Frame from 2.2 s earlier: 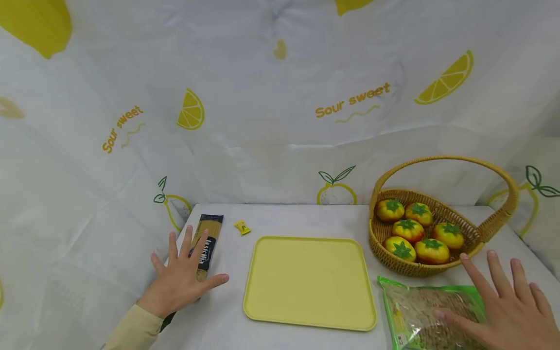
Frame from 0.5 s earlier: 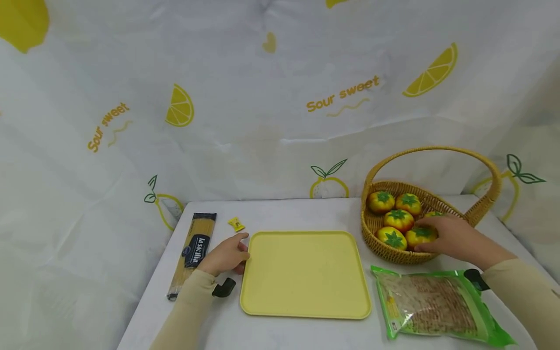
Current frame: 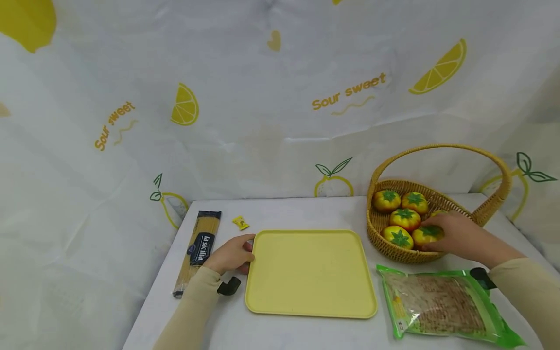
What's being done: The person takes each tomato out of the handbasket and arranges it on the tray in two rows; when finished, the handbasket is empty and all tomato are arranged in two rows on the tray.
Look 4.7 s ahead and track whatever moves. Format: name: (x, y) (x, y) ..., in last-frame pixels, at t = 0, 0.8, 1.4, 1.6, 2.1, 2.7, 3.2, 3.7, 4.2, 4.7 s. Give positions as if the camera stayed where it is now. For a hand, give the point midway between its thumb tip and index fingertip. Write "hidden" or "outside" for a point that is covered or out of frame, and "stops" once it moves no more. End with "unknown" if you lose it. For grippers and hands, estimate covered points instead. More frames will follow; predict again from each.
yellow-red tomato: (429, 236) (404, 220) (311, 231) (292, 235) (275, 244) stops
right hand: (433, 239) (405, 221) (313, 232) (294, 236) (276, 245) (274, 245) (275, 244) (275, 244) (285, 236) (392, 227)

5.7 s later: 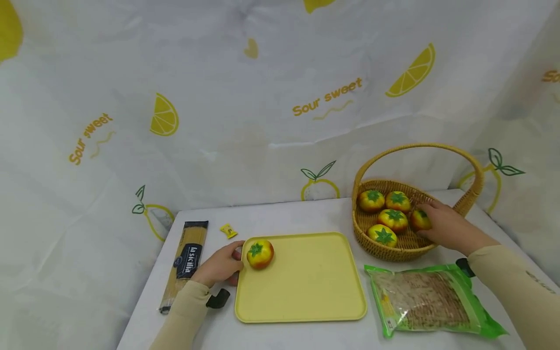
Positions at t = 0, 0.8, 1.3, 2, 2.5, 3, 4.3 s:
yellow-red tomato: (423, 219) (422, 220) (414, 216) (333, 231) (303, 245) (297, 251) (295, 253)
right hand: (428, 221) (428, 221) (414, 217) (334, 232) (304, 246) (298, 252) (297, 253)

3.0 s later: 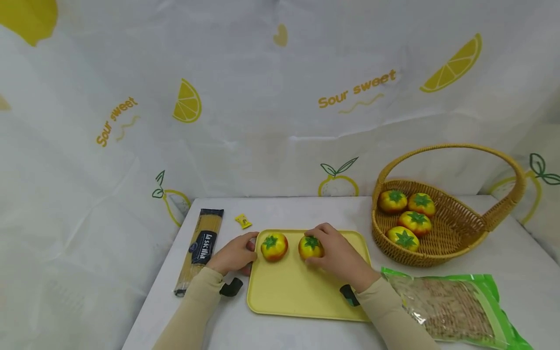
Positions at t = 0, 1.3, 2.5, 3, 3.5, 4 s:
right hand: (313, 249) (311, 250) (404, 233) (406, 234) (408, 233) (403, 225)

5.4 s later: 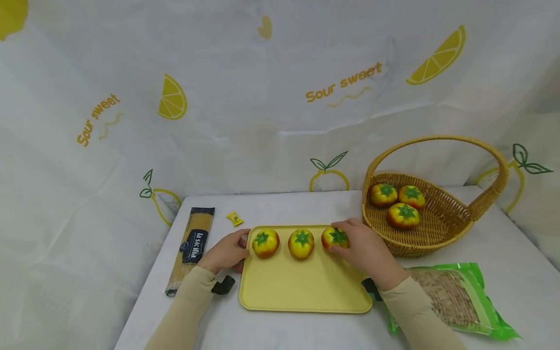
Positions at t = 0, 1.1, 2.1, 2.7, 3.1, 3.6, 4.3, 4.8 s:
yellow-red tomato: (403, 216) (403, 216) (403, 216) (404, 215) (403, 215) (403, 216) (394, 210) (339, 224)
right hand: (338, 238) (339, 241) (390, 213) (409, 213) (409, 214) (410, 214) (397, 211) (342, 226)

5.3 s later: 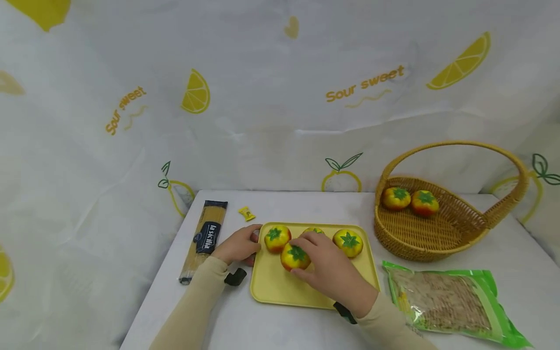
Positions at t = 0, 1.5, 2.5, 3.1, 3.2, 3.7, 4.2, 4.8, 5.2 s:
yellow-red tomato: (296, 256) (276, 273) stops
right hand: (298, 260) (278, 276) (282, 269) (376, 226) (395, 220) (433, 200) (431, 200) (429, 201) (433, 200)

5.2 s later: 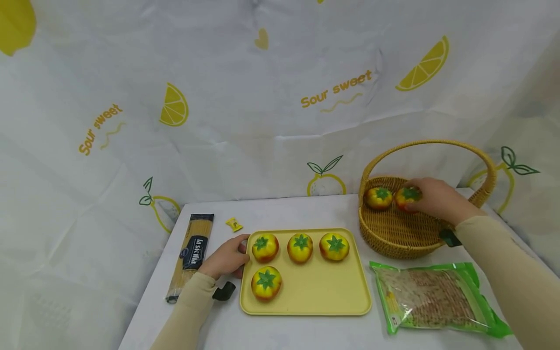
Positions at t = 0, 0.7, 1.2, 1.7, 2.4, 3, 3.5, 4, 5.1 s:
yellow-red tomato: (409, 198) (377, 218) (327, 253) (310, 272) (306, 280) stops
right hand: (414, 197) (380, 220) (330, 254) (312, 273) (307, 282) (307, 283) (308, 281) (312, 276) (344, 243)

